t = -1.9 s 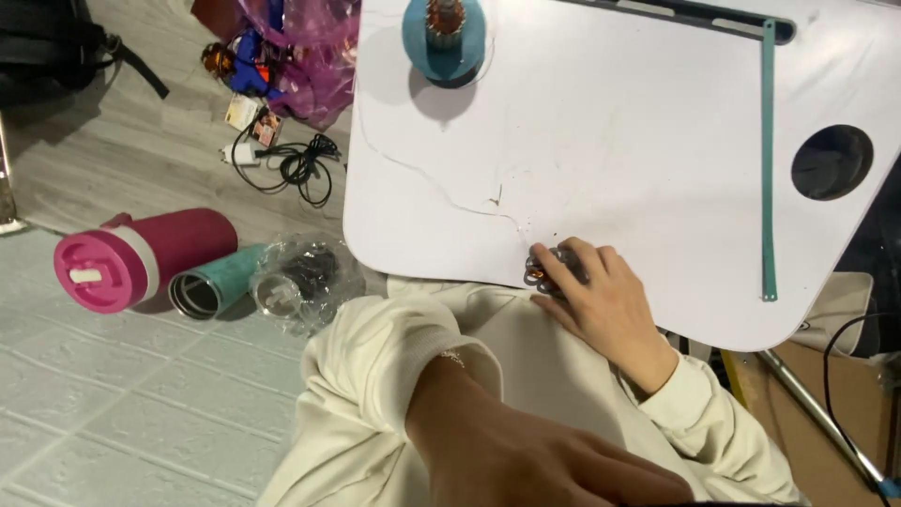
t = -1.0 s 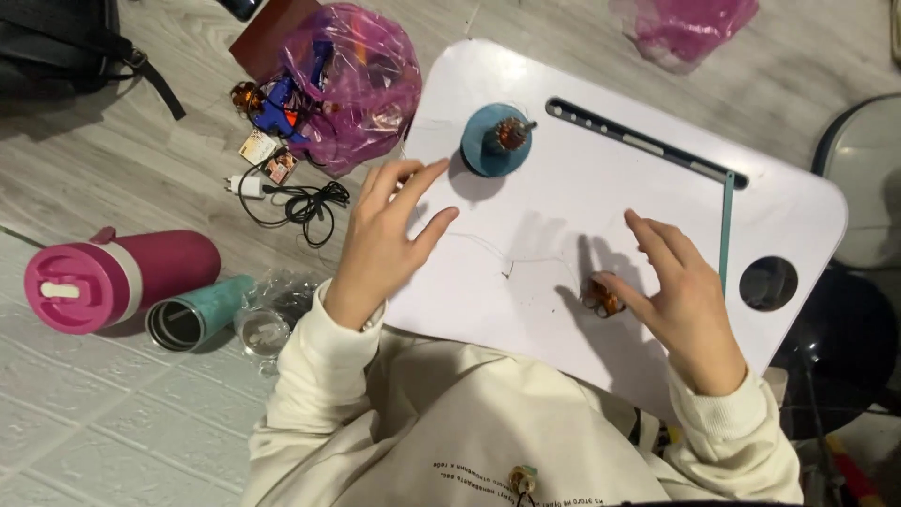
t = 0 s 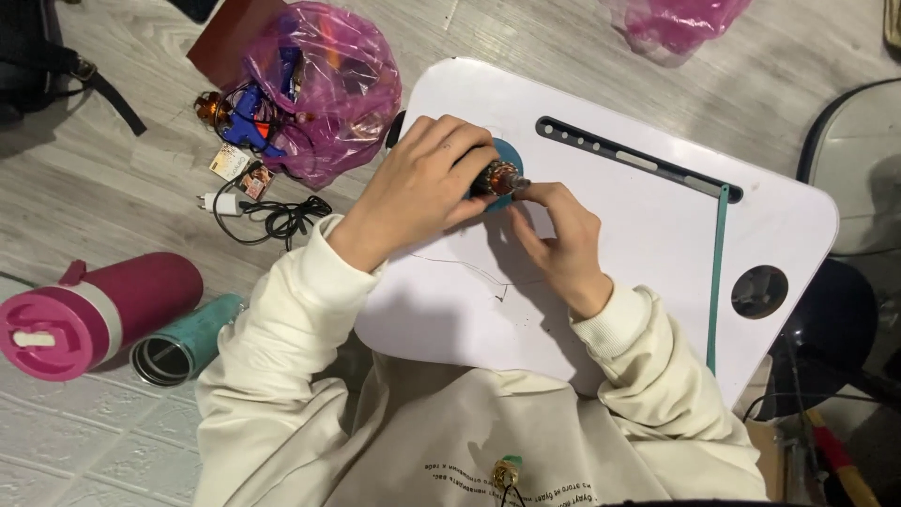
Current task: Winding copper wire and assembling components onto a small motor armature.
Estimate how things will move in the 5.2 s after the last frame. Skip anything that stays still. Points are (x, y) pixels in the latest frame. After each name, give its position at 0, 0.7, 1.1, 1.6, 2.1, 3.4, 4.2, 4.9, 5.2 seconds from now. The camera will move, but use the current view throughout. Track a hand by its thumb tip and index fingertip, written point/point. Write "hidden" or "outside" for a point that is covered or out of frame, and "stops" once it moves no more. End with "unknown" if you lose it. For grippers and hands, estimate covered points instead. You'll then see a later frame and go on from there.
small motor armature: (493, 177) (483, 185) (485, 183) (520, 205) (558, 222) (592, 250) (587, 293) (591, 279) (607, 261)
thin copper wire strand: (465, 265) (521, 187) (531, 188) (567, 211) (598, 215) hidden hidden hidden (434, 240)
left hand: (492, 197)/(493, 152) (496, 218)/(482, 163) (492, 212)/(483, 187) (522, 244)/(531, 207) (565, 254)/(567, 219) (560, 278)/(593, 239) (551, 308)/(562, 282) (544, 294)/(550, 263) (566, 269)/(560, 263)
right hand: (511, 205)/(518, 190) (531, 186)/(528, 184) (545, 180)/(540, 184) (588, 196)/(578, 202) (617, 206)/(608, 209) (660, 271)/(680, 212) (564, 308)/(572, 272) (570, 302)/(590, 261) (574, 283)/(598, 240)

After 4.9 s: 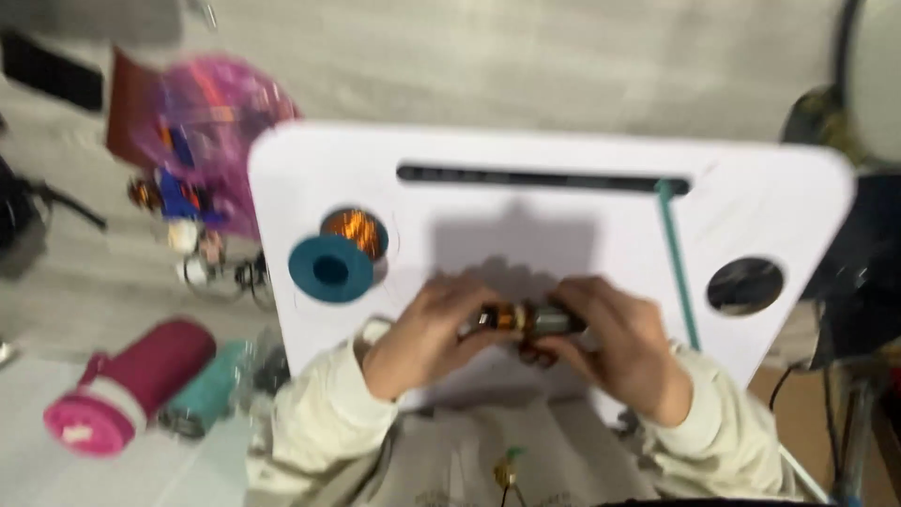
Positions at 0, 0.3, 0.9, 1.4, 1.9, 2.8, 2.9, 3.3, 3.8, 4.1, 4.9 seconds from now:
small motor armature: (546, 318) (551, 307) (557, 284) (558, 294) (554, 305) (610, 296) (619, 297) (633, 297) (628, 282) (633, 286) (637, 279)
thin copper wire strand: hidden (380, 300) (400, 271) (402, 274) (416, 277) (430, 329) (432, 335) (431, 329) (571, 327) (576, 326) (563, 316)
left hand: (508, 336)/(503, 306) (513, 315)/(502, 313) (508, 308)/(501, 301) (509, 312)/(504, 303) (525, 303)/(521, 309) (595, 316)/(604, 332) (598, 322)/(614, 336) (604, 324)/(615, 338) (608, 317)/(615, 335) (609, 316)/(616, 334) (604, 327)/(605, 323)
right hand: (537, 339)/(551, 292) (532, 323)/(548, 274) (538, 290)/(563, 258) (537, 301)/(563, 267) (564, 317)/(551, 278) (617, 320)/(589, 269) (632, 318)/(595, 270) (650, 326)/(611, 282) (642, 313)/(596, 276) (639, 321)/(595, 286) (657, 316)/(625, 266)

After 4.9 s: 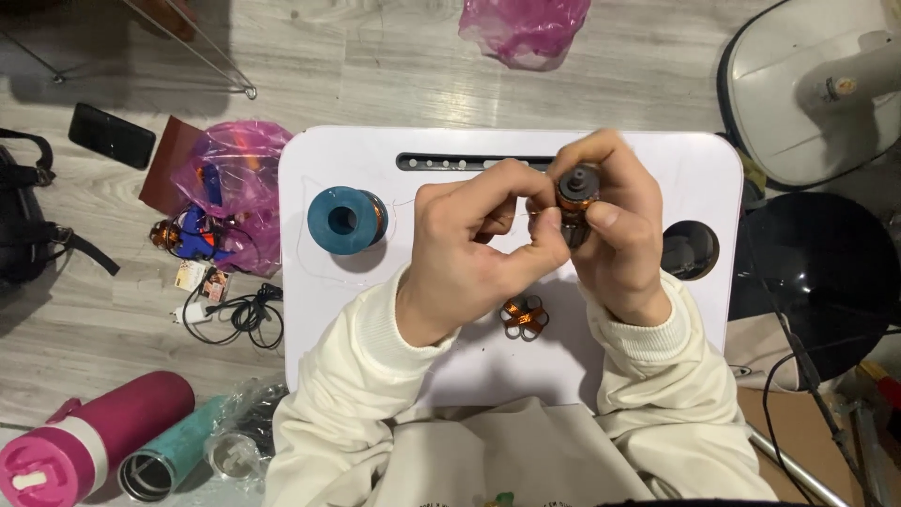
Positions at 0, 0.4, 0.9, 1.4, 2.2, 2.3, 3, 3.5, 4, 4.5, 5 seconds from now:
small motor armature: (577, 194) (572, 170) (572, 176) (585, 182) (567, 168) (572, 172) (592, 186) (584, 180) (579, 176) (596, 196) (598, 190)
thin copper wire strand: (518, 214) (513, 200) (516, 200) (529, 204) (511, 191) (516, 193) (536, 205) (530, 199) (523, 195) (535, 208) (535, 207)
left hand: (551, 223)/(548, 210) (541, 208)/(532, 195) (548, 202)/(543, 194) (559, 214)/(552, 198) (539, 204)/(535, 188) (545, 203)/(541, 190) (560, 215)/(558, 200) (556, 212)/(553, 196) (549, 204)/(545, 188) (562, 221)/(556, 206) (561, 219)/(558, 204)
right hand: (594, 217)/(569, 190) (558, 209)/(555, 158) (588, 204)/(560, 169) (583, 214)/(562, 189) (568, 204)/(562, 155) (581, 203)/(563, 155) (590, 214)/(586, 184) (571, 222)/(591, 159) (585, 206)/(583, 153) (613, 222)/(578, 192) (588, 225)/(596, 167)

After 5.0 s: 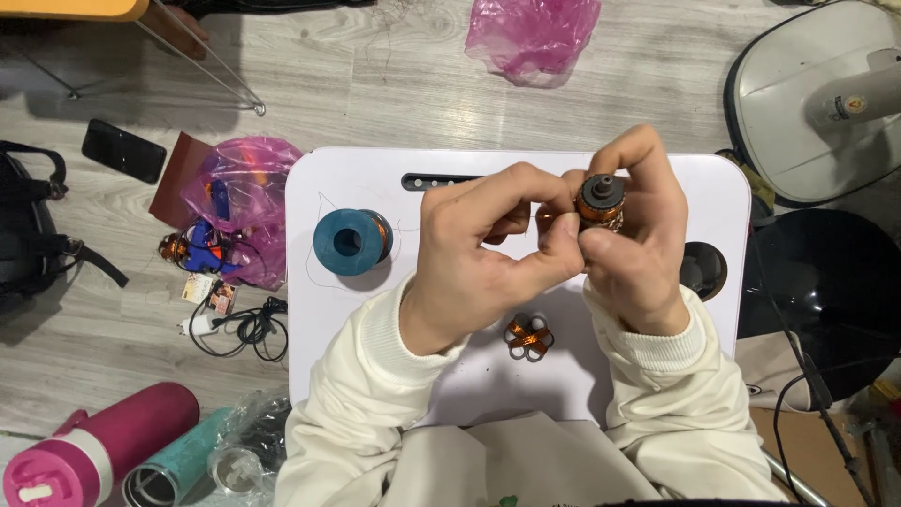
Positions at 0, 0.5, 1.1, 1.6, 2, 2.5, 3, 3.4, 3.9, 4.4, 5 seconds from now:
small motor armature: (601, 201) (592, 186) (599, 203) (587, 210) (592, 205) (583, 197) (581, 200) (584, 206) (585, 211) (586, 214) (593, 212)
thin copper wire strand: (541, 218) (526, 206) (541, 222) (535, 228) (536, 228) (527, 216) (527, 215) (531, 219) (533, 225) stops
left hand: (566, 230)/(563, 215) (559, 217)/(552, 204) (567, 230)/(569, 211) (569, 221)/(561, 232) (568, 223)/(561, 234) (552, 217)/(551, 224) (553, 213)/(551, 216) (558, 217)/(556, 224) (560, 219)/(557, 226) (561, 226)/(559, 230) (575, 225)/(564, 229)
right hand: (592, 236)/(599, 179) (597, 220)/(585, 172) (611, 226)/(593, 199) (593, 232)/(573, 207) (588, 232)/(577, 210) (564, 223)/(572, 189) (593, 213)/(565, 182) (596, 224)/(575, 192) (596, 235)/(575, 197) (599, 236)/(577, 203) (602, 235)/(586, 204)

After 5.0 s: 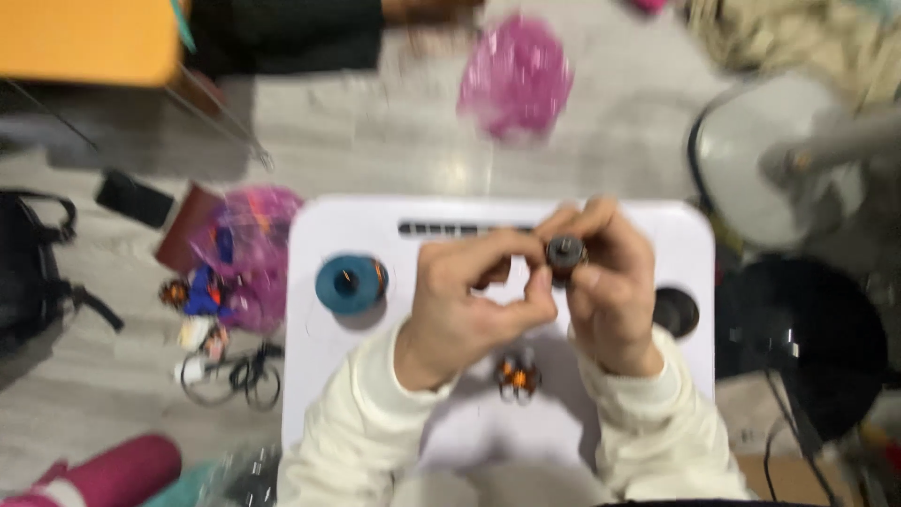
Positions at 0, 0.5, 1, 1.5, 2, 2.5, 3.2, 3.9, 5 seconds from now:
left hand: (550, 268)/(540, 271) (544, 271)/(533, 278) (532, 266)/(525, 273) (536, 268)/(530, 275) (537, 274)/(539, 278) (544, 294)/(540, 276) (531, 286)/(523, 274) (537, 287)/(533, 273) (542, 296)/(539, 281)
right hand: (574, 276)/(561, 249) (565, 277)/(561, 254) (542, 282)/(542, 248) (567, 272)/(541, 255) (570, 288)/(536, 271) (580, 295)/(548, 283) (553, 294)/(556, 256) (580, 288)/(560, 249) (572, 296)/(560, 254)

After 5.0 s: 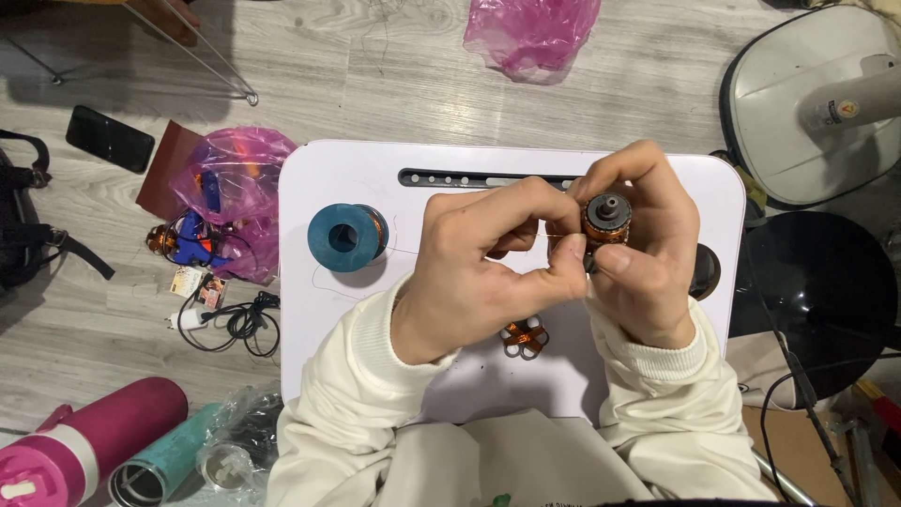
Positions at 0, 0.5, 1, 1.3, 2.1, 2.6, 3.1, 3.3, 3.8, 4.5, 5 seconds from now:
small motor armature: (607, 221) (589, 209) (595, 217) (601, 226) (590, 210) (603, 228) (604, 228) (601, 228) (600, 232) stops
thin copper wire strand: (546, 237) (528, 222) (537, 231) (542, 236) (532, 224) (547, 238) (545, 242) stops
left hand: (571, 254)/(571, 237) (554, 240)/(548, 227) (560, 246)/(558, 229) (565, 255)/(564, 235) (556, 242)/(551, 225) (569, 256)/(570, 233) (568, 258)/(568, 239) stops
right hand: (606, 255)/(592, 205) (576, 256)/(571, 209) (602, 250)/(583, 207) (612, 254)/(588, 224) (600, 243)/(579, 194) (619, 254)/(597, 217) (602, 260)/(595, 220) (611, 257)/(594, 220) (609, 262)/(597, 225) (615, 261)/(595, 230) (617, 265)/(600, 230)

